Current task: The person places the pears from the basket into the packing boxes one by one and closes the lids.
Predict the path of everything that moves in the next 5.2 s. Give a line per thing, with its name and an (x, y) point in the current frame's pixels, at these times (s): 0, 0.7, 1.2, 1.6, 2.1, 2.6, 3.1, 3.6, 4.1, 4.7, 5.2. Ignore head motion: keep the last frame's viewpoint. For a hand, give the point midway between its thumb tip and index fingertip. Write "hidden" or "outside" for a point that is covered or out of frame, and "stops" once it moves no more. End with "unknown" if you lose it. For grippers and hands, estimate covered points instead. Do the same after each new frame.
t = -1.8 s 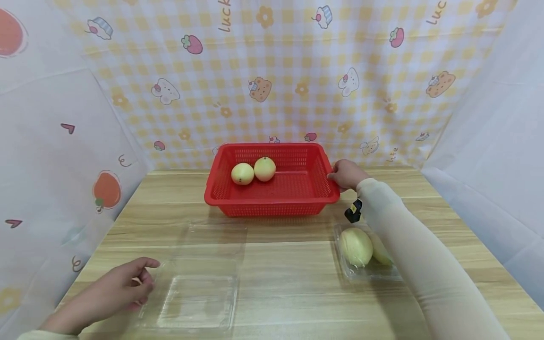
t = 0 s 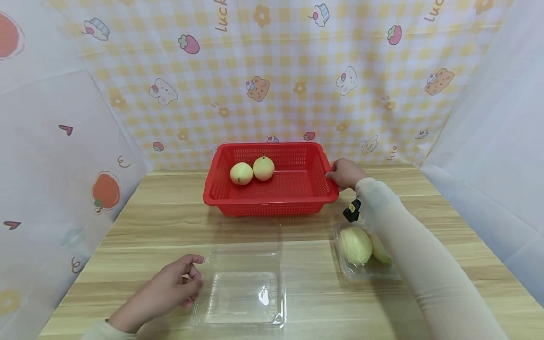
clear plastic clamshell box: (244, 275) (260, 274) (266, 273) stops
left hand: (200, 273) (217, 271) (225, 268) (220, 259) (217, 253) (219, 235) (229, 205) (243, 181) (244, 167) (252, 160) (248, 166)

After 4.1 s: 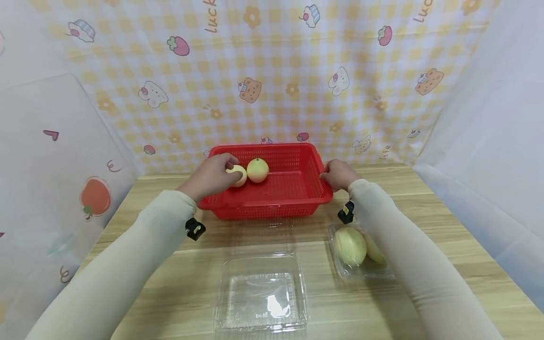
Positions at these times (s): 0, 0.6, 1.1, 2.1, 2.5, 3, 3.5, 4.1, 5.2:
left hand: (237, 170) (245, 162) (241, 168) (261, 164) (265, 162) (263, 169) (264, 173) (267, 177) (269, 174)

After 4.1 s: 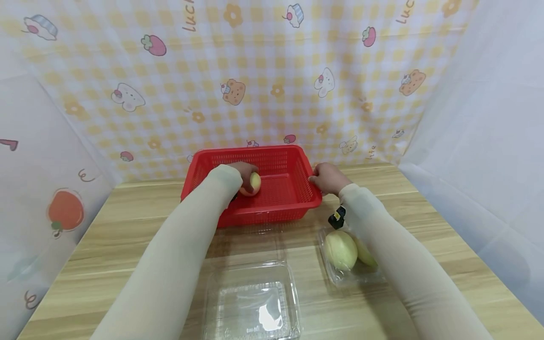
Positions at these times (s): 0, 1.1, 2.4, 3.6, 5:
pale yellow pear: (250, 183) (252, 175) (253, 168) (252, 201) (262, 295)
left hand: (253, 182) (256, 179) (257, 165) (257, 197) (268, 292)

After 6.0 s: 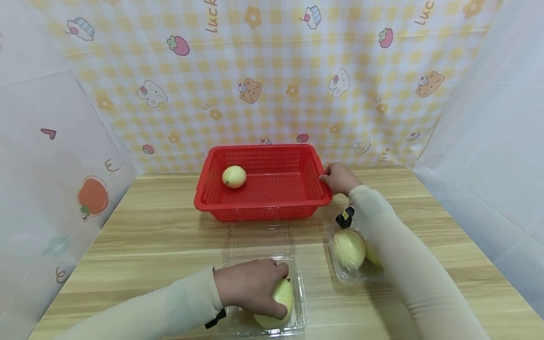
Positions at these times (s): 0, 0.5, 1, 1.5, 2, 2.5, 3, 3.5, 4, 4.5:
left hand: (279, 303) (282, 299) (278, 290) (274, 280) (270, 261) (257, 246) (241, 222) (231, 203) (230, 186) (234, 178)

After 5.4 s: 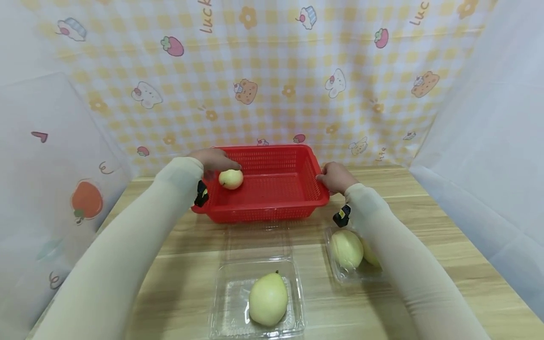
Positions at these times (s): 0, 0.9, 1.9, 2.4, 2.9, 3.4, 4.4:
pale yellow pear: (230, 178) (230, 178) (231, 186) (231, 189) (231, 193) (231, 194) (234, 185)
left hand: (231, 166) (235, 166) (236, 181) (235, 183) (235, 189) (235, 190) (238, 184)

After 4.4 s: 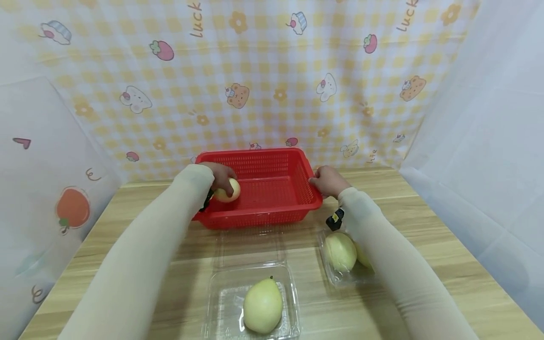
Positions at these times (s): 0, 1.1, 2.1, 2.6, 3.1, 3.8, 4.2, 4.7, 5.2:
pale yellow pear: (227, 190) (227, 177) (224, 174) (219, 174) (218, 180) (218, 208) (221, 228) (218, 242) (219, 269)
left hand: (231, 189) (228, 175) (224, 172) (216, 171) (215, 175) (215, 200) (220, 219) (219, 235) (222, 261)

